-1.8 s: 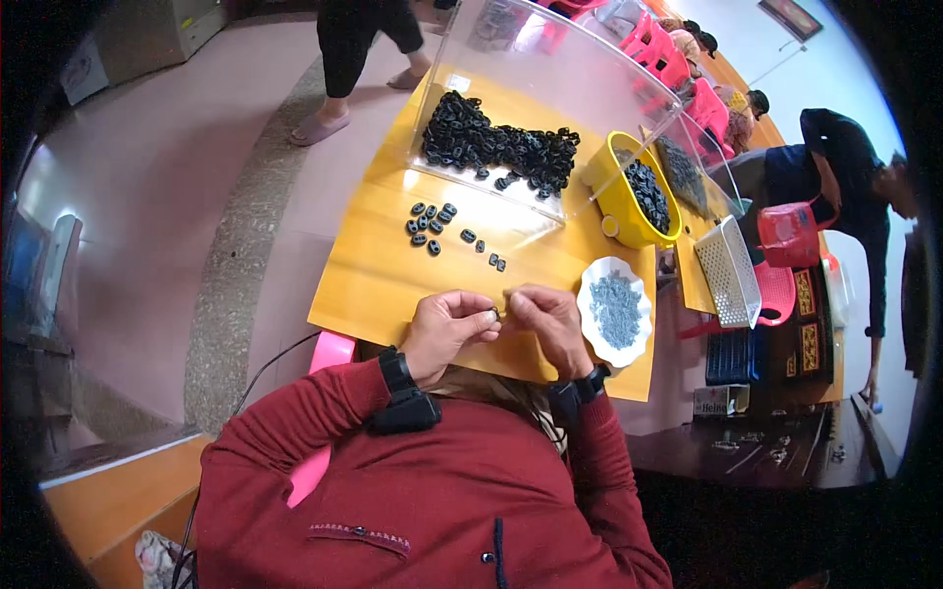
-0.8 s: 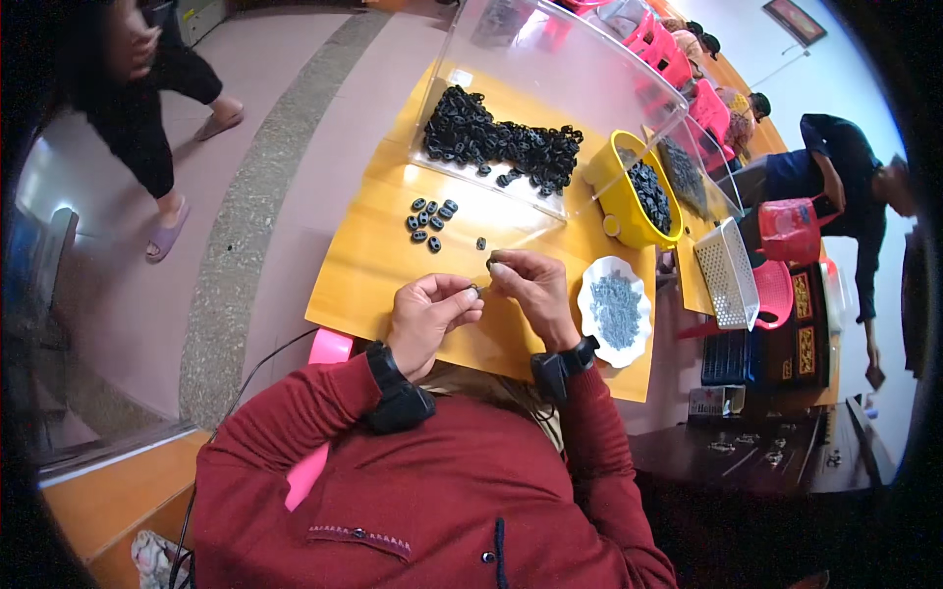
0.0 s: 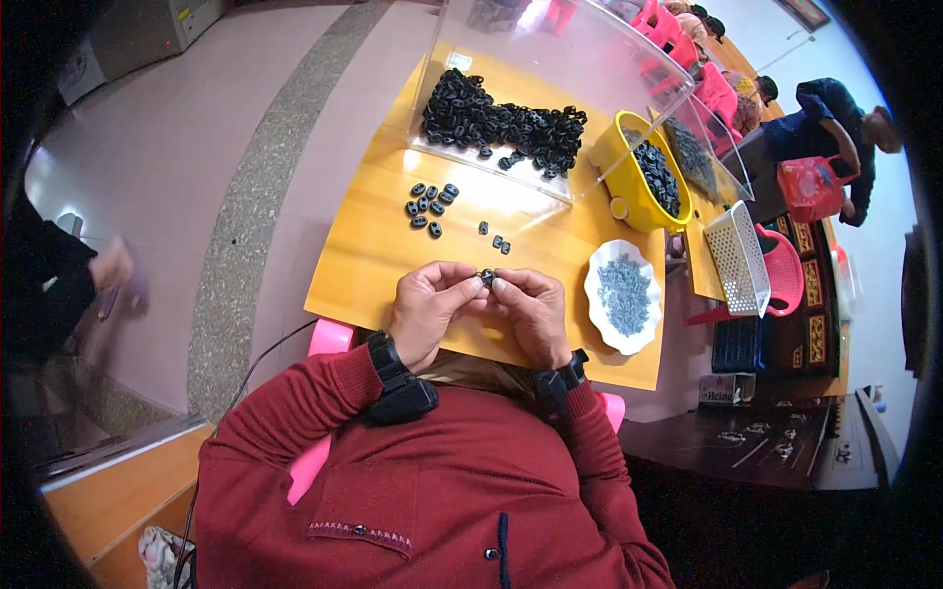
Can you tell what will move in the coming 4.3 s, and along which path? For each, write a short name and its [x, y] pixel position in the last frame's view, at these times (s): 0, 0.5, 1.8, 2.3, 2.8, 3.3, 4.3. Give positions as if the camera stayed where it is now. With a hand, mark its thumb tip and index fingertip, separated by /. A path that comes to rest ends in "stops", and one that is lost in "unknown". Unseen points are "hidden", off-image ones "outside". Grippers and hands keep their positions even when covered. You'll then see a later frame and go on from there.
black oval plastic shell: [491, 275] [497, 271] [494, 281] [495, 285] [577, 261] hidden hidden
left hand: [476, 282]/[476, 273] [476, 284]/[475, 275] [485, 288]/[484, 280] [492, 292]/[493, 285] [491, 293]/[492, 289] unknown
right hand: [500, 283]/[493, 274] [508, 281]/[504, 267] [505, 288]/[497, 278] [504, 292]/[498, 285] [583, 271]/[576, 259] [679, 180]/[677, 174] [490, 234]/[488, 222]

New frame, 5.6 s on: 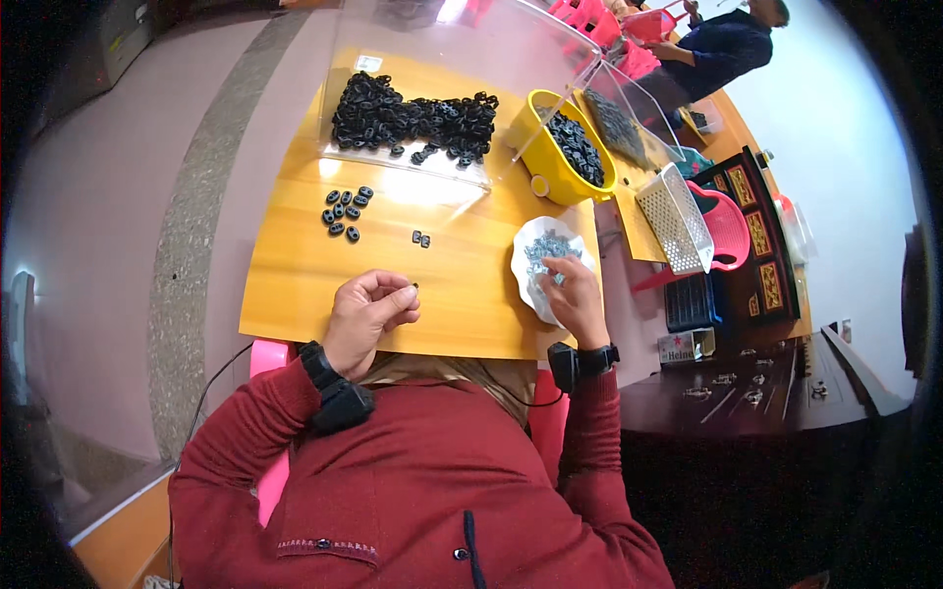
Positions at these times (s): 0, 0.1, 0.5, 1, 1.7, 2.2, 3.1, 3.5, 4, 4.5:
small black plastic insert: [414, 286] [416, 286] [416, 289] [419, 295] [417, 294] [421, 297] [427, 303] [434, 299] [441, 294] hidden
left hand: [409, 288]/[408, 287] [409, 292]/[409, 289] [413, 296]/[411, 289] [416, 301]/[414, 293] [413, 298]/[411, 291] [417, 301]/[418, 294] [425, 304]/[429, 306] [423, 302]/[425, 304] [430, 291]/[439, 295] [533, 262]/[535, 271]
right hand: [545, 275]/[546, 263] [543, 278]/[544, 266] [540, 276]/[536, 275] [538, 275]/[541, 274] [551, 267]/[553, 269] [548, 263]/[552, 271] [439, 303]/[449, 309] [448, 302]/[448, 305] [453, 297]/[456, 291] [548, 274]/[551, 269]

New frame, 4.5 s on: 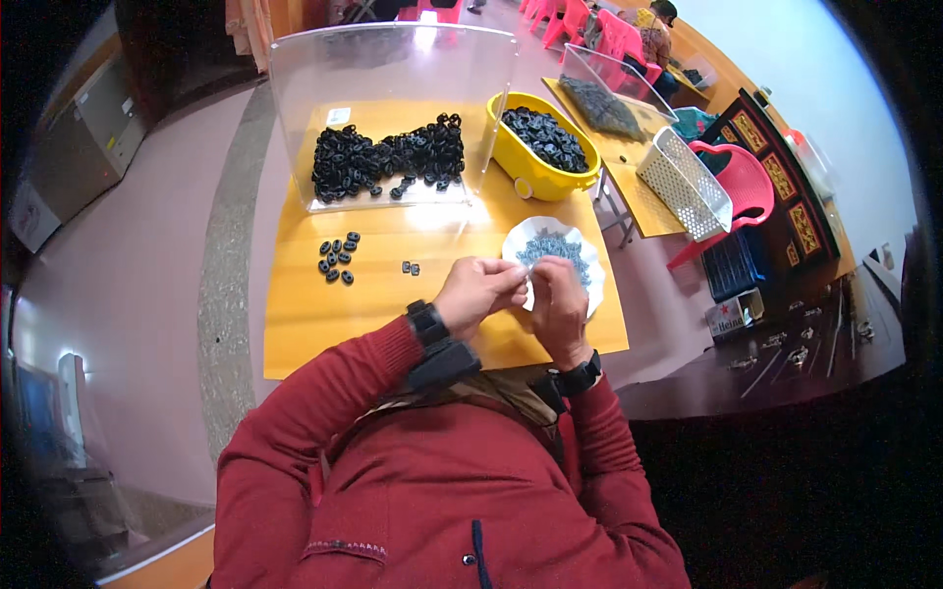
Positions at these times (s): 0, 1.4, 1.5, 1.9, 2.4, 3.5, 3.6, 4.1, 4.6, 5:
small black plastic insert: hidden [499, 288] [496, 291] [474, 304] [468, 305] [471, 306] [471, 306] [426, 299] [414, 293] [412, 292]
left hand: [520, 265]/[526, 273] [491, 286]/[499, 295] [486, 290]/[495, 295] [466, 305]/[472, 299] [460, 306]/[463, 300] [465, 307]/[466, 301] [464, 307]/[466, 300] [419, 303]/[423, 295] [408, 297]/[410, 290] [405, 297]/[408, 290]
right hand: [537, 273]/[538, 268] [502, 296]/[504, 290] [501, 295]/[502, 290] [487, 301]/[483, 305] [481, 307]/[478, 308] [480, 310]/[478, 312] [480, 310]/[478, 312] [454, 284]/[453, 281] [429, 272]/[429, 264] [430, 278]/[432, 272]

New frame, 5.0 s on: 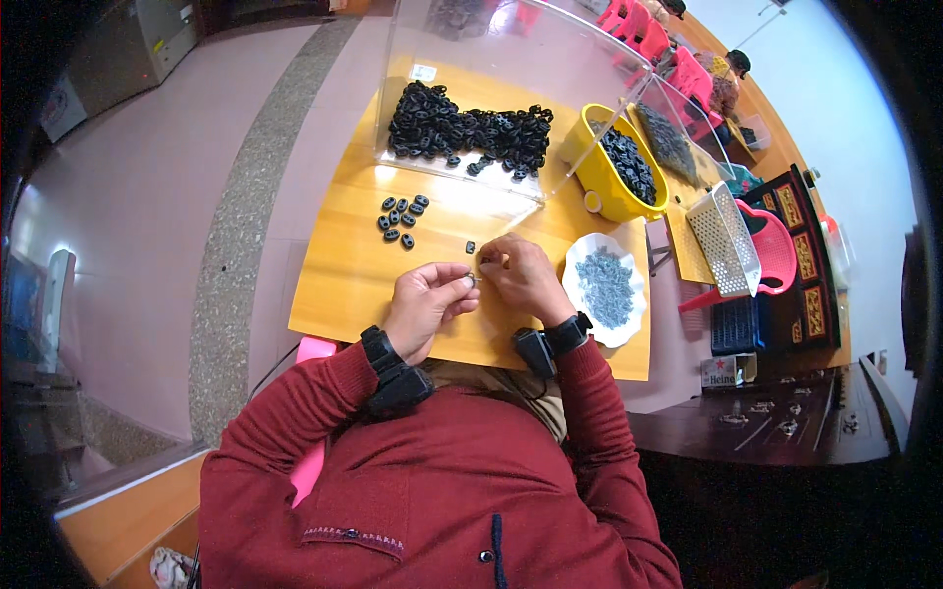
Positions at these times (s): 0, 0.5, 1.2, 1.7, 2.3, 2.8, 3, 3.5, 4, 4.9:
small black plastic insert: [471, 277] [461, 277] hidden hidden [432, 268] [440, 272] [443, 274] [450, 278] [456, 281] [465, 292]
black oval plastic shell: [407, 241] [407, 241] [434, 253] [464, 273] [467, 275] [468, 277] [467, 278] [465, 282] [463, 284] [469, 293]
left hand: [465, 280]/[467, 273] [455, 281]/[456, 272] [407, 264]/[405, 252] unknown
right hand: [488, 266]/[489, 261] [477, 252]/[479, 239] [430, 264]/[428, 251] [466, 280]/[463, 265] [469, 283]/[463, 263] [473, 284]/[465, 265] [473, 284]/[466, 267] [472, 290]/[464, 272] [472, 292]/[464, 273] [476, 302]/[466, 283]

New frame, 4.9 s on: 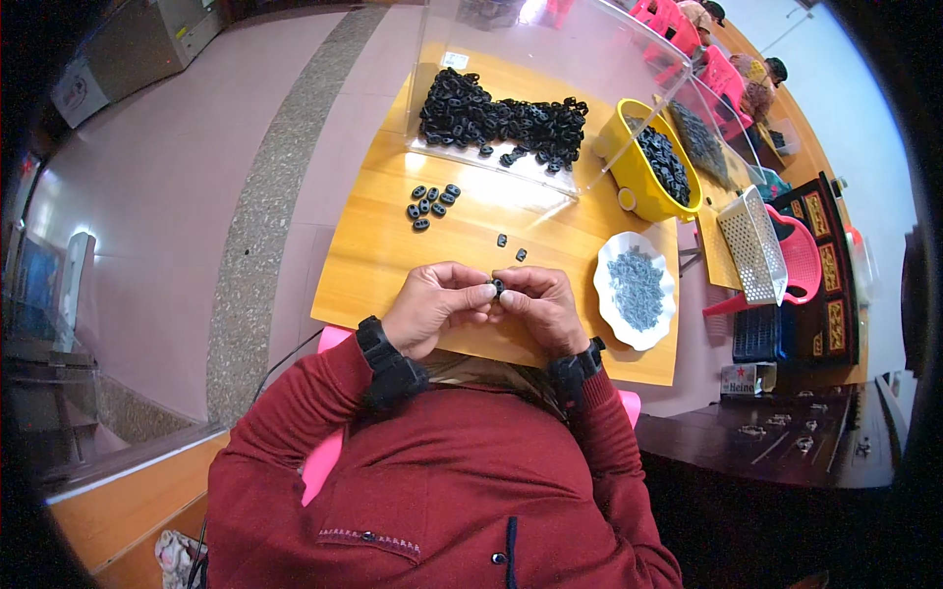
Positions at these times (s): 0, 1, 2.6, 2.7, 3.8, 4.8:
small black plastic insert: [522, 255] [522, 255] [522, 255] [522, 255] [509, 247] [496, 294]
black oval plastic shell: [500, 287] [505, 291] [538, 282] [591, 249] hidden hidden
right hand: [505, 296]/[496, 276] [513, 298]/[504, 284] [541, 292]/[536, 273] [593, 259]/[591, 242] [523, 259]/[524, 251] [544, 292]/[548, 288]

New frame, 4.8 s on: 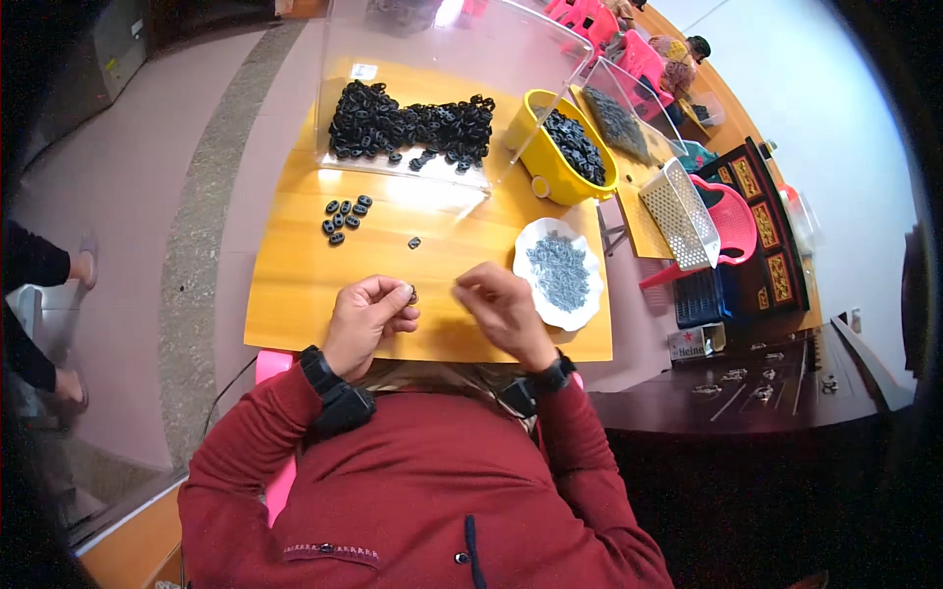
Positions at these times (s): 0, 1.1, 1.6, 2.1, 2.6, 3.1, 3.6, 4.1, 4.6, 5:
right hand: [464, 288]/[468, 284] [564, 282]/[566, 278] [565, 280]/[564, 273] [569, 276]/[568, 270] [549, 271]/[544, 271] [444, 299]/[437, 297] [439, 302]/[436, 302] [441, 301]/[440, 319] [440, 311]/[440, 316] [528, 268]/[532, 270]

